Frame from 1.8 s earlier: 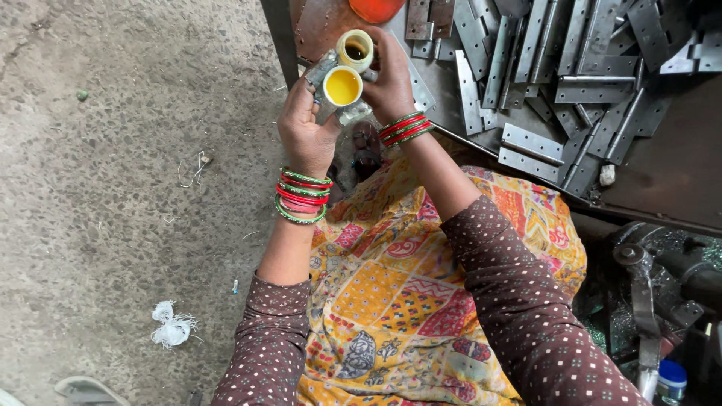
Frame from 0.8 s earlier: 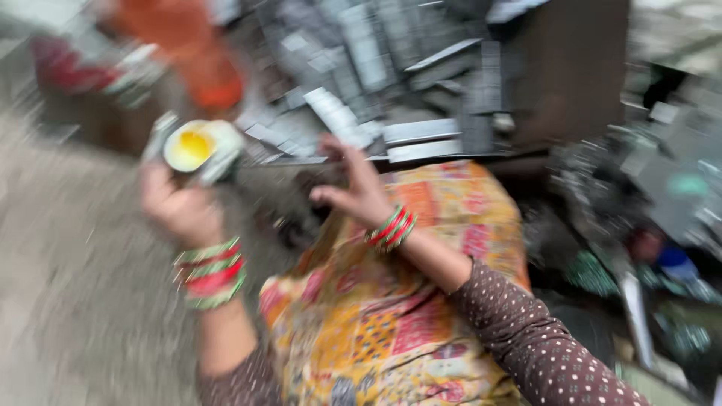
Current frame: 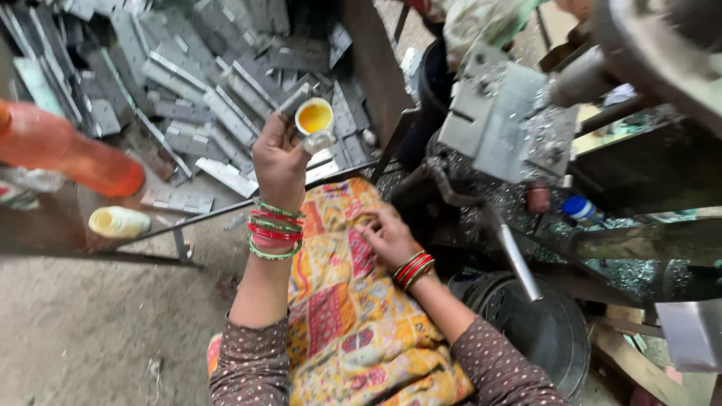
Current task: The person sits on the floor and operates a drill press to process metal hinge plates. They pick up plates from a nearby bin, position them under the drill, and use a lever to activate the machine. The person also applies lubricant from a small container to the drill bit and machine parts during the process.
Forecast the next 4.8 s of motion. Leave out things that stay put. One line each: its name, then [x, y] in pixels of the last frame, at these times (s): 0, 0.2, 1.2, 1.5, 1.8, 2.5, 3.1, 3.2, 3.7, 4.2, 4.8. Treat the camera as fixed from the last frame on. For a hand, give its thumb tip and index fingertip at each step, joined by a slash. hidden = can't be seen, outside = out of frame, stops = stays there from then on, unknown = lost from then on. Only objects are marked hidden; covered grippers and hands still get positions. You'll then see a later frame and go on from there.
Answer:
small white bottle cap: [315, 117] [358, 92] outside outside outside hidden hidden hidden hidden hidden hidden
left hand: [325, 135]/[307, 99] [366, 109]/[352, 75] outside outside outside [251, 238]/[298, 151] [270, 220]/[284, 197] [272, 228]/[278, 202] [270, 225]/[282, 203] [249, 218]/[265, 199] [277, 234]/[272, 196]
right hand: [360, 227]/[363, 212] [354, 231]/[359, 217] [357, 226]/[359, 219] [356, 224]/[360, 219] [358, 219]/[360, 217] [350, 213]/[351, 212] [354, 305]/[353, 276] [354, 315]/[350, 282] [354, 301]/[357, 267] [351, 318]/[355, 283] [368, 329]/[366, 300]

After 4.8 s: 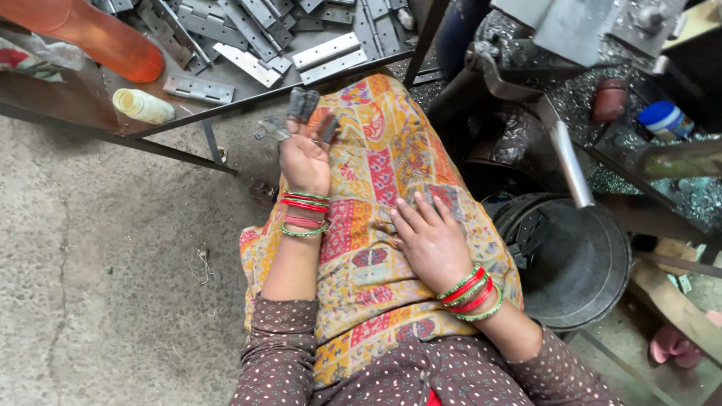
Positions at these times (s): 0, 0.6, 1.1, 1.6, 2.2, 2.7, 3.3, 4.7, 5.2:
left hand: [308, 139]/[303, 99] [291, 127]/[315, 100] [291, 156]/[331, 113] [274, 145]/[313, 94] [275, 143]/[303, 88] [341, 139]/[302, 113] [348, 144]/[316, 109] [349, 37]/[346, 31] unknown
right hand: [396, 240]/[396, 212] [386, 224]/[381, 205] [376, 210]/[381, 193] [372, 209]/[377, 194] [372, 208]/[377, 193] [371, 209]/[378, 194] [369, 210]/[374, 197] [362, 154]/[360, 137] [363, 152]/[360, 136]

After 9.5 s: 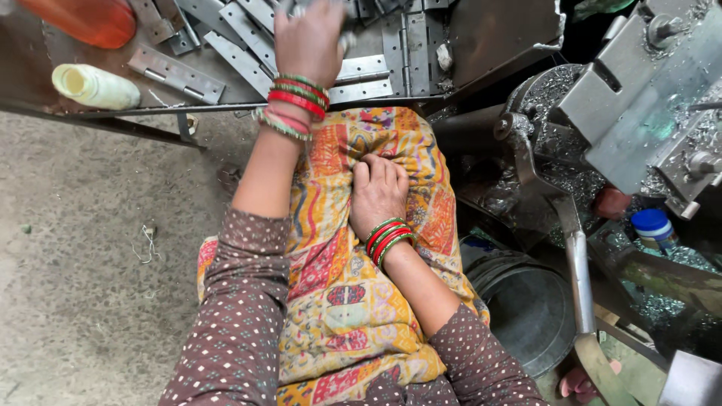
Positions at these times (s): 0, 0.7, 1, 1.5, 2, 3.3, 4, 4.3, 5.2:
shiny steel hinge: [361, 78] [331, 74] hidden hidden hidden hidden outside stops
left hand: [334, 35]/[333, 17] [298, 62]/[305, 62] unknown
right hand: [361, 184]/[359, 164] [363, 178]/[362, 167] [364, 177]/[362, 165] [363, 180]/[359, 166] [348, 183]/[352, 163] [389, 230]/[415, 189] [411, 222]/[437, 181] [397, 260]/[399, 224] [565, 288]/[586, 282]

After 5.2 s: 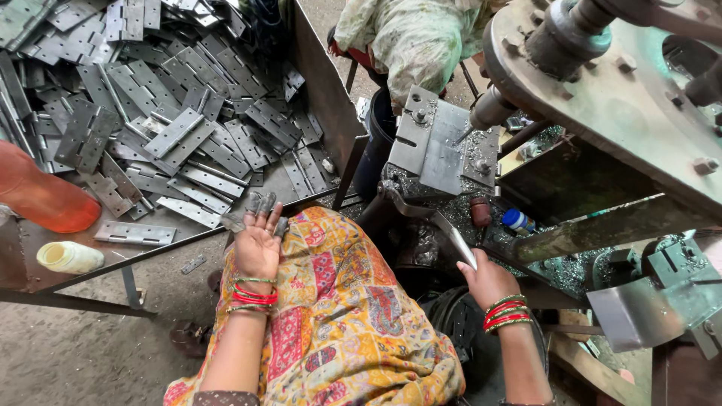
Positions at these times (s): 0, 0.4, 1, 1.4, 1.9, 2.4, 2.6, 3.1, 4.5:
left hand: [241, 216]/[261, 196] [264, 169]/[270, 140] [251, 163]/[267, 147] [269, 175]/[289, 157] [232, 181]/[255, 148] [280, 173]/[281, 148] [276, 166]/[264, 137] [227, 185]/[251, 159] [246, 233]/[267, 222]
right hand: [461, 263]/[474, 255] [463, 267]/[480, 270] [468, 269]/[491, 279] [467, 278]/[495, 289] [290, 156]/[289, 145] [322, 149]/[309, 154] [322, 152]/[309, 153] [274, 213]/[274, 208] [562, 247]/[561, 244]

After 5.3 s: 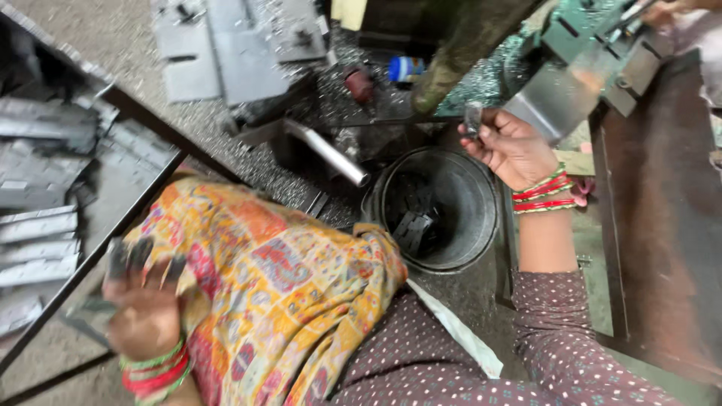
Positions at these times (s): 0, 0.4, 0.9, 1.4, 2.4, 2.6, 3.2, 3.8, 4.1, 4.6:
grey tape finger guard: [473, 120] [449, 146] [446, 121] [347, 140] [26, 336] outside hidden hidden hidden hidden
left hand: [104, 299]/[125, 262] [141, 276]/[175, 233] [115, 298]/[157, 242] [99, 345]/[102, 273] outside outside [142, 243]/[133, 226] outside [36, 372]/outside [28, 380]/outside
right hand: [481, 129]/[471, 119] [462, 137]/[460, 127] [456, 112]/[455, 115] [355, 124]/[340, 128] [57, 243]/[57, 235] outside/[8, 192] outside outside outside outside

